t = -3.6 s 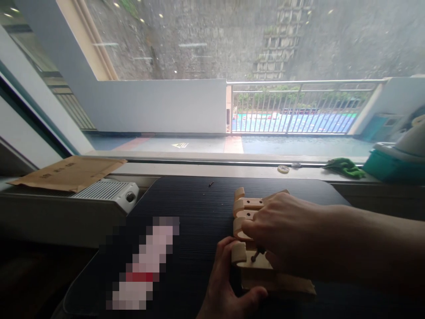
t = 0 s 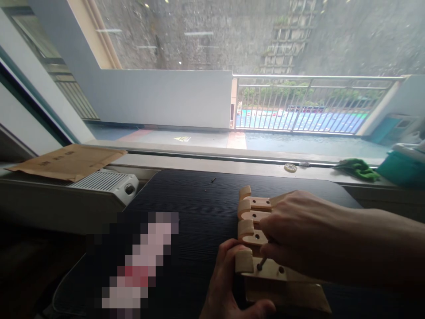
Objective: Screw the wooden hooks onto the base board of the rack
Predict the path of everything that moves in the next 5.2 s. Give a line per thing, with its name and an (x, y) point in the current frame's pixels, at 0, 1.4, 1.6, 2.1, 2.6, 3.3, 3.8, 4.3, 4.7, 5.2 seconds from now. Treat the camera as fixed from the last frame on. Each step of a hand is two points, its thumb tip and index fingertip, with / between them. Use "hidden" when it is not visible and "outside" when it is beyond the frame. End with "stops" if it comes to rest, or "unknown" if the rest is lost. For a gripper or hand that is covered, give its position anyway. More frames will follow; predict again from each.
right hand: (277, 242)/(283, 255) (277, 249)/(281, 258) (268, 268)/(266, 269) (285, 250)/(285, 260) (283, 263)/(281, 265) (279, 252)/(277, 262) (276, 278)/(278, 284) (270, 260)/(269, 270) (282, 238)/(268, 247) (278, 269)/(259, 269)

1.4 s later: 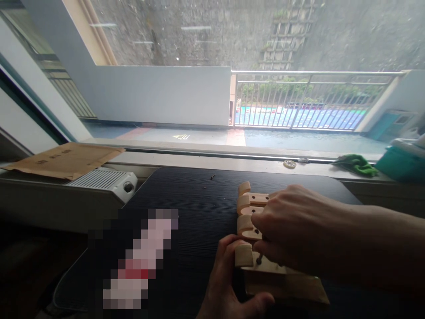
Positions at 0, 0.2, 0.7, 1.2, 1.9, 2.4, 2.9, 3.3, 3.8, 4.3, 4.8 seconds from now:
right hand: (276, 243)/(280, 252) (267, 262)/(265, 262) (284, 244)/(284, 254) (282, 256)/(280, 259) (278, 246)/(276, 256) (275, 272)/(277, 277) (269, 254)/(268, 263) (281, 232)/(268, 241) (277, 262)/(258, 263) (268, 244)/(269, 249) (273, 234)/(277, 244)

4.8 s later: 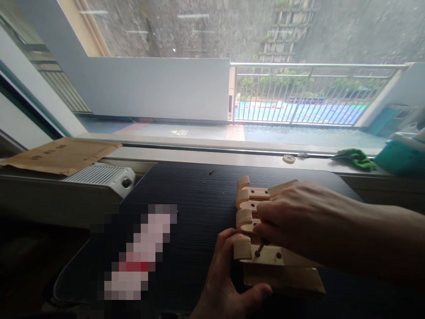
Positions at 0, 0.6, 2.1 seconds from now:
right hand: (272, 227)/(276, 238) (268, 233)/(268, 242) (288, 248)/(283, 260)

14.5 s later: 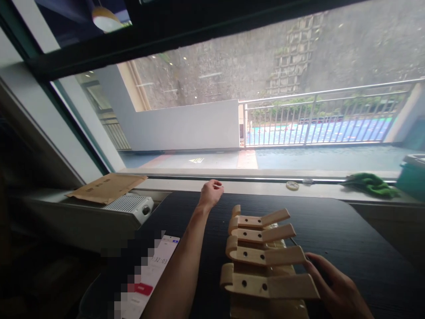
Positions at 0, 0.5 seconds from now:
small black screw: (220, 186) (263, 266)
left hand: (226, 186)/(224, 184) (256, 265)/(265, 268)

